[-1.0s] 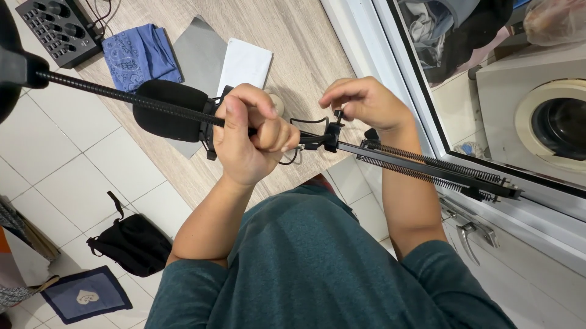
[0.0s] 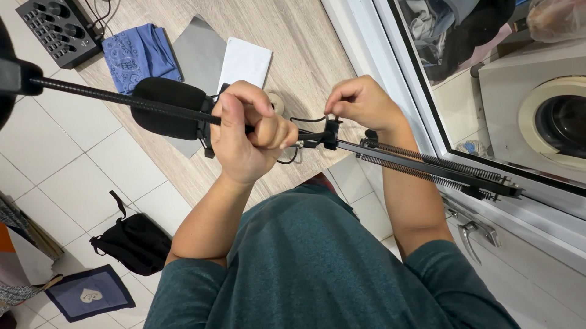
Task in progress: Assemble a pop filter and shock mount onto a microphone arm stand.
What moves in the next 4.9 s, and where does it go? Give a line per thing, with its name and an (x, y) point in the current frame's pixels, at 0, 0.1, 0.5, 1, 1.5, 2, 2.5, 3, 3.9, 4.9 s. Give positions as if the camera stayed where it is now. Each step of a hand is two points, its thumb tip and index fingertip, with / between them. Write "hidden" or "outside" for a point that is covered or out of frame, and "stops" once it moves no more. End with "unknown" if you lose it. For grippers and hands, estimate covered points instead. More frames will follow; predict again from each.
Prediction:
black gooseneck pop filter with clamp: (128, 101) (132, 99) (134, 102) (131, 100) (132, 104) (136, 108) (136, 108) (137, 113) (137, 117) (143, 109)
left hand: (219, 101)/(263, 119) (220, 101)/(264, 119) (220, 102)/(264, 120) (224, 104)/(268, 122) (222, 106)/(266, 122) (223, 108)/(268, 118) (224, 112)/(270, 122) (225, 117)/(270, 124) (226, 118)/(269, 126) (229, 112)/(276, 120)
right hand: (332, 112)/(329, 111) (339, 118)/(328, 105) (340, 121)/(333, 111) (322, 107)/(338, 116) (343, 116)/(331, 109) (322, 107)/(341, 116) (321, 103)/(323, 108) (347, 118)/(329, 118) (346, 117)/(330, 118) (327, 109)/(335, 120)

